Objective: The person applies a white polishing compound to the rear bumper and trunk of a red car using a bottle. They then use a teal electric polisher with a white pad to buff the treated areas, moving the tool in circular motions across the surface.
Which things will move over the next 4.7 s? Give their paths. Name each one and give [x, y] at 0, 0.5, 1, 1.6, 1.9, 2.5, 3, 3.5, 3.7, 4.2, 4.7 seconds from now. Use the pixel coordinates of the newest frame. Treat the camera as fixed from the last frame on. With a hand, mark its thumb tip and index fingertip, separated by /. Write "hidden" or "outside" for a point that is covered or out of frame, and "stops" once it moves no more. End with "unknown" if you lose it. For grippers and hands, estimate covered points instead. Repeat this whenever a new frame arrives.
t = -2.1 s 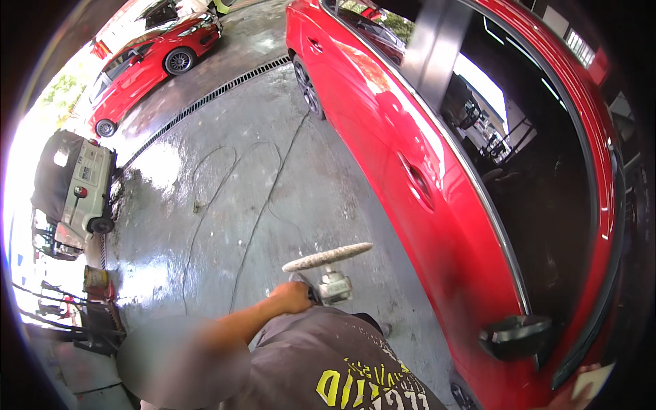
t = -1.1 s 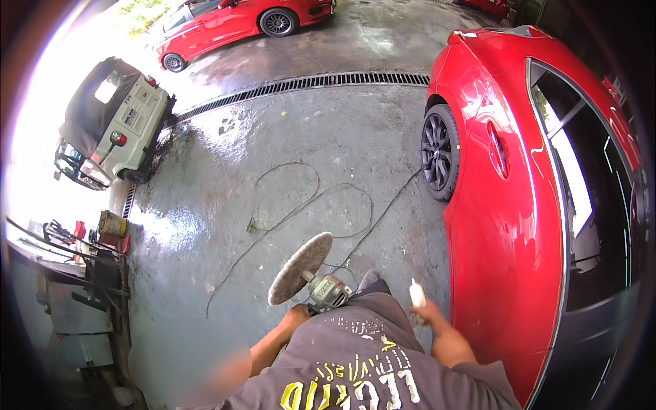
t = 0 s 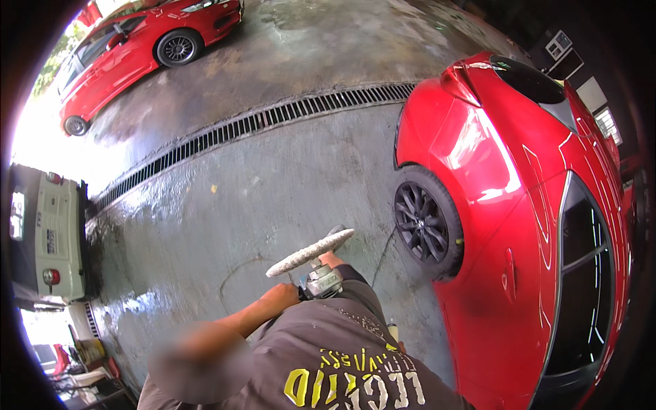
teal electric polisher with white pad: [322, 276] [306, 182] [290, 144] [273, 121] [292, 102] [329, 78] [323, 70] [327, 70] [328, 69] [329, 79] [314, 88]
pale yellow polishing compound bottle: [394, 332] [392, 165] [414, 130] [364, 132] [379, 135] [369, 50] [388, 89] [427, 96] [381, 80] [407, 138] [338, 24]
left hand: [305, 303]/[291, 301] [299, 204]/[288, 208] [273, 154]/[269, 159] [260, 125]/[251, 134] [284, 108]/[271, 115] [316, 83]/[306, 86] [310, 75]/[302, 75] [314, 74]/[307, 74] [315, 73]/[308, 73] [310, 75]/[302, 75] [304, 84]/[299, 86]
right hand: [383, 344]/[396, 341] [383, 181]/[394, 176] [405, 141]/[410, 138] [372, 142]/[376, 132] [379, 145]/[389, 139] [362, 56]/[376, 55] [382, 93]/[396, 90] [418, 98]/[431, 100] [372, 83]/[388, 82] [400, 142]/[414, 142] [338, 36]/[350, 27]

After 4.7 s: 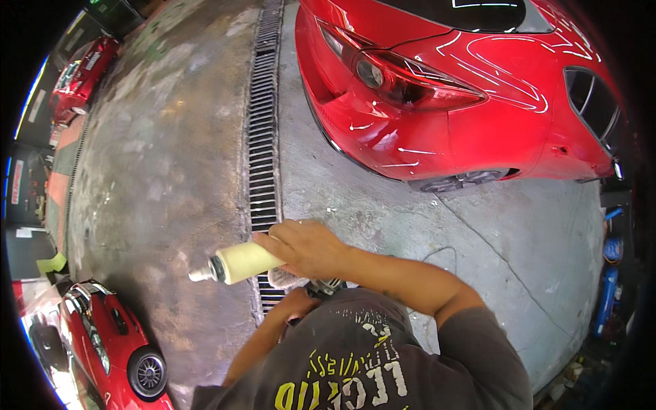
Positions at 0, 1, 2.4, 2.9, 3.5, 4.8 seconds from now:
teal electric polisher with white pad: [320, 286] [366, 264] [362, 224] [359, 218] [357, 216] [354, 220]
pale yellow polishing compound bottle: [246, 261] [500, 177] [543, 105] [469, 109] [567, 327] [546, 324]
left hand: [322, 304]/[309, 303] [363, 295]/[347, 292] [348, 254]/[335, 255] [346, 249]/[333, 248] [335, 242]/[327, 237] [339, 247]/[322, 244]
right hand: [279, 268]/[257, 239] [501, 195]/[509, 185] [536, 107]/[527, 109] [469, 117]/[461, 120] [568, 294]/[562, 293] [545, 308]/[540, 301]

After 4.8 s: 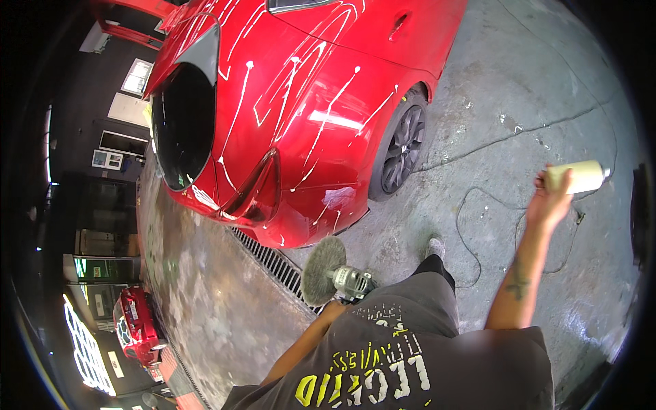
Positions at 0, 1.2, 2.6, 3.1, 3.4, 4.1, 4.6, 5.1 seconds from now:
teal electric polisher with white pad: [348, 280] [327, 324] [337, 270] [343, 287] [364, 290] [355, 282] [342, 260] [299, 280]
pale yellow polishing compound bottle: [576, 178] [328, 231] outside outside outside outside hidden hidden
left hand: [352, 307]/[345, 312] [347, 338]/[343, 348] [352, 254]/[352, 259] [363, 266]/[363, 269] [392, 295]/[391, 295] [381, 291]/[380, 298] [361, 288]/[356, 301] [304, 321]/[301, 316]
right hand: [555, 169]/[546, 165] [342, 245]/[344, 226] outside outside outside outside [429, 242]/[428, 223] [405, 265]/[398, 239]

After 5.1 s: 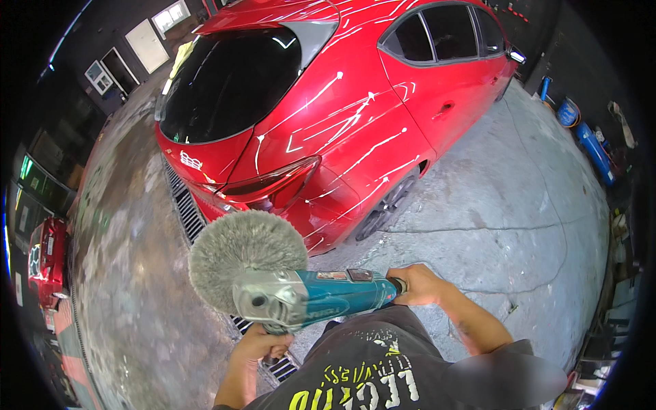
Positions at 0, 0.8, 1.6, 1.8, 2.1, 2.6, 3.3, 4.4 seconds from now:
teal electric polisher with white pad: [292, 295] [418, 247] [269, 304] [263, 297] [291, 299] [350, 264] [308, 257] [294, 269]
left hand: [294, 338]/[289, 332] [419, 283]/[402, 300] [254, 335]/[245, 334] [248, 330]/[240, 327] [261, 323]/[263, 333] [330, 319]/[316, 293] [308, 295]/[294, 275] [274, 299]/[264, 276]
right hand: [393, 305]/[389, 283] [473, 282]/[457, 284] [322, 343]/[326, 327] [279, 336]/[296, 296] [280, 331]/[303, 297] [339, 280]/[348, 268] [300, 281]/[324, 261] [287, 280]/[303, 269]

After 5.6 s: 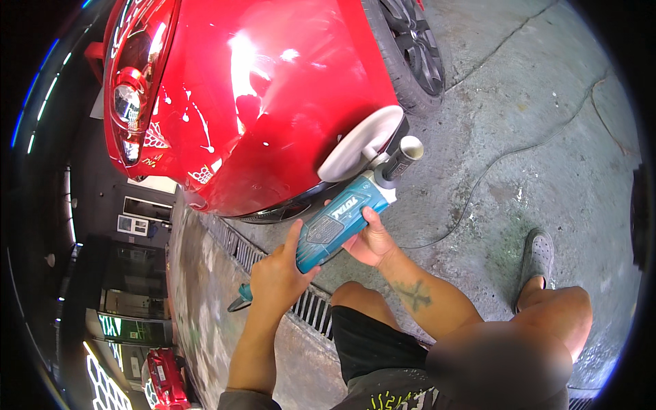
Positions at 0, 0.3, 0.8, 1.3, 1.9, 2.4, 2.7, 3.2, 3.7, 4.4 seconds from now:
teal electric polisher with white pad: [359, 200] [307, 229] [380, 193] [409, 163] [403, 123] [396, 33] [400, 96] [391, 54] [278, 169] [294, 154]
left hand: [311, 273]/[293, 224] [269, 305]/[244, 258] [346, 275]/[321, 228] [403, 247]/[365, 208] [411, 220]/[364, 186] [420, 131]/[371, 97] [422, 200]/[372, 163] [414, 159]/[364, 123] [335, 268]/[287, 245] [355, 260]/[300, 243]
right hand: [365, 210]/[330, 204] [306, 251]/[289, 244] [391, 203]/[355, 197] [420, 161]/[393, 163] [406, 114]/[416, 117] [384, 12]/[408, 29] [395, 77]/[413, 75] [377, 34]/[405, 41] [265, 207]/[320, 149] [281, 183]/[335, 129]

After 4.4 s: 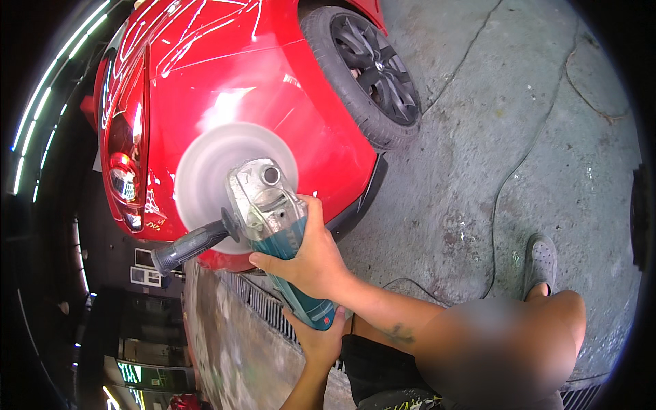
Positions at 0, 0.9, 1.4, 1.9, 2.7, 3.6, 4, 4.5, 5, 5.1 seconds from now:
teal electric polisher with white pad: [272, 220] [335, 228] [283, 287] [348, 246] [384, 219] [360, 218] [327, 237] [391, 208] [382, 181] [372, 163]
left hand: [344, 306]/[293, 294] [345, 313]/[305, 289] [276, 357]/[244, 331] [317, 312]/[300, 271] [383, 299]/[345, 267] [366, 306]/[328, 275] [335, 326]/[296, 296] [394, 296]/[355, 261] [409, 269]/[362, 242] [404, 258]/[356, 232]
right hand: [259, 253]/[300, 195] [332, 232]/[350, 214] [272, 305]/[293, 282] [367, 236]/[342, 237] [392, 214]/[373, 212] [359, 216]/[374, 202] [320, 256]/[340, 223] [402, 198]/[380, 205] [378, 169]/[390, 158] [363, 152]/[381, 140]

